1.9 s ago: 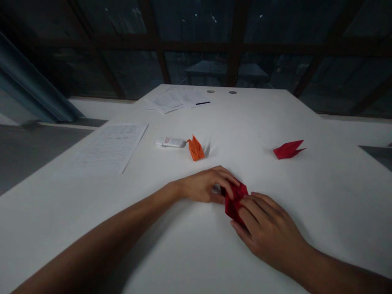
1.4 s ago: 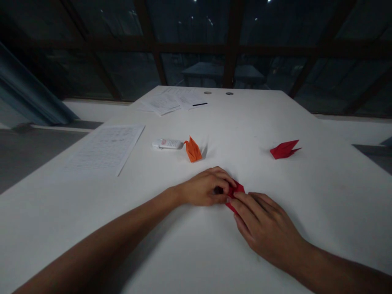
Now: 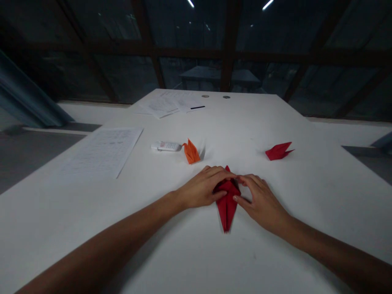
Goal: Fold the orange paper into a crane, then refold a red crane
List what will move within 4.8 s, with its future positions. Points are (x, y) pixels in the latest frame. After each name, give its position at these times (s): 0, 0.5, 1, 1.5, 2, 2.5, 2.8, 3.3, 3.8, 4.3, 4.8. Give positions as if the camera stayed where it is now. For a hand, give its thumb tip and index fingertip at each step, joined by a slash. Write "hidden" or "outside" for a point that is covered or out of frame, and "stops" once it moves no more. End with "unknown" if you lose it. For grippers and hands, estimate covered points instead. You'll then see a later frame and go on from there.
red origami paper crane: (227, 199) (228, 200) (226, 201) (228, 200) (228, 201) (229, 199) (229, 197) (233, 196) stops
left hand: (225, 193)/(237, 178) (222, 201)/(228, 198) (222, 207)/(225, 203) (226, 211)/(227, 203) (221, 209)/(229, 202) (224, 188)/(233, 182) (223, 187)/(232, 187) (226, 209)/(235, 186) (226, 196)/(235, 185) (223, 202)/(237, 184) (226, 211)/(230, 195)
right hand: (238, 194)/(235, 183) (237, 195)/(232, 193) (231, 204)/(230, 202) (227, 216)/(229, 205) (227, 226)/(227, 205) (234, 212)/(230, 189) (238, 208)/(237, 210) (245, 195)/(237, 187) (245, 184)/(240, 178) (247, 184)/(242, 176) (248, 183)/(243, 176)

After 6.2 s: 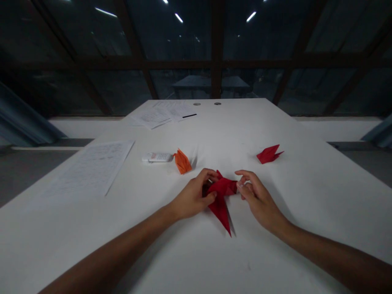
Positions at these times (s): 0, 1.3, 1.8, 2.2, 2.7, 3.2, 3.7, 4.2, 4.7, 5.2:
red origami paper crane: (220, 196) (222, 192) (220, 194) (219, 196) (218, 194) (217, 195) (217, 195) (219, 203) (227, 203) (227, 201)
left hand: (215, 194)/(219, 181) (214, 184)/(214, 173) (218, 177)/(213, 186) (213, 179)/(217, 169) (216, 186)/(214, 181) (215, 184)/(213, 174) (210, 170)/(211, 171) (212, 191)/(217, 174) (221, 203)/(220, 199) (223, 205)/(227, 189)
right hand: (239, 183)/(236, 176) (234, 199)/(230, 184) (223, 219)/(218, 206) (222, 223)/(223, 217) (228, 214)/(229, 221) (232, 214)/(221, 212) (228, 221)/(216, 205) (226, 222)/(218, 214) (233, 196)/(236, 199) (232, 196)/(228, 192)

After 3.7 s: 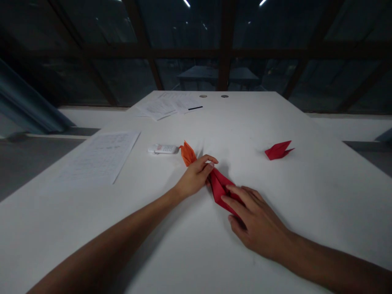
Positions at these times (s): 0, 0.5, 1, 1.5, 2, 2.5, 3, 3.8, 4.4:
red origami paper crane: (222, 189) (225, 197) (233, 197) (233, 196) (230, 200) (228, 199) (230, 196) (232, 195) (232, 200)
left hand: (216, 164)/(217, 165) (217, 184)/(223, 168) (226, 197)/(226, 193) (228, 199)/(233, 184) (231, 211)/(230, 197) (226, 213)/(228, 200) (226, 199)/(225, 198) (226, 200)/(229, 194) (227, 202)/(226, 195)
right hand: (233, 215)/(222, 199) (231, 216)/(223, 208) (239, 191)/(241, 195) (237, 191)/(234, 187) (233, 213)/(233, 200) (234, 214)/(235, 207) (236, 202)/(235, 203) (237, 198)/(233, 191) (236, 195)/(238, 196)

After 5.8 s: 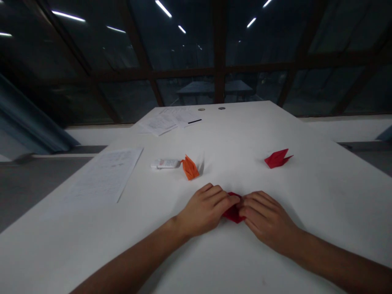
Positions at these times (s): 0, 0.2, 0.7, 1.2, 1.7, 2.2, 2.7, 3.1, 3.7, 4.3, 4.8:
red origami paper crane: (233, 209) (231, 213) (234, 210) (234, 207) (235, 210) (232, 213) (234, 212) (234, 212) (235, 214) (230, 192) (228, 232)
left hand: (223, 207)/(236, 202) (220, 225)/(238, 204) (231, 219)/(230, 216) (229, 217)/(234, 193) (230, 217)/(235, 202) (231, 218)/(232, 211) (233, 222)/(233, 213) (229, 219)/(233, 216) (231, 216)/(233, 215) (233, 211)/(217, 165) (248, 244)/(247, 207)
right hand: (245, 213)/(239, 219) (243, 217)/(238, 220) (240, 213)/(236, 213) (242, 214)/(233, 199) (241, 215)/(234, 207) (240, 220)/(234, 219) (239, 220)/(239, 219) (240, 218)/(237, 218) (239, 214)/(238, 218) (254, 205)/(251, 205) (257, 225)/(256, 234)

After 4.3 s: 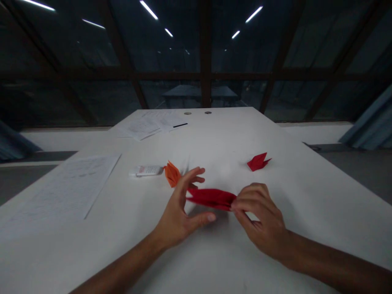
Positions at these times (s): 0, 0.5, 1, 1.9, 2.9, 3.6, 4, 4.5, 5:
red origami paper crane: (213, 198) (208, 241) (223, 205) (224, 195) (223, 211) (219, 210) (220, 209) (221, 211) (224, 215)
left hand: (216, 218)/(200, 172) (229, 251)/(228, 213) (225, 223)/(213, 202) (224, 217)/(221, 216) (220, 207)/(212, 196) (214, 203)/(217, 198) (212, 210)/(216, 195) (214, 211)/(216, 198) (214, 207)/(218, 204)
right hand: (236, 209)/(232, 210) (238, 231)/(235, 241) (229, 210)/(234, 209) (226, 210)/(230, 209) (226, 205)/(230, 211) (227, 204)/(222, 200) (228, 206)/(220, 196) (230, 210)/(221, 198) (228, 205)/(221, 204)

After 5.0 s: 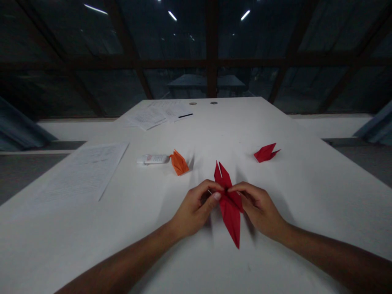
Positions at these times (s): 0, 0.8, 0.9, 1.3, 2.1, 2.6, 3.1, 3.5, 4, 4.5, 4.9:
red origami paper crane: (228, 203) (226, 197) (226, 197) (224, 199) (224, 183) (224, 186) (225, 186) (227, 190) (230, 208) (228, 204) (223, 190)
left hand: (219, 194)/(223, 192) (225, 194)/(221, 191) (225, 193)/(219, 183) (221, 188)/(214, 173) (222, 200)/(225, 194) (222, 209)/(231, 208) (226, 199)/(214, 182) (228, 202)/(217, 188) (221, 212)/(237, 193) (220, 206)/(228, 196) (222, 197)/(219, 194)
right hand: (234, 194)/(226, 193) (232, 194)/(235, 187) (232, 194)/(234, 186) (232, 199)/(233, 189) (234, 201)/(232, 199) (233, 195)/(234, 183) (231, 196)/(233, 187) (231, 196)/(235, 189) (236, 199)/(234, 196) stops

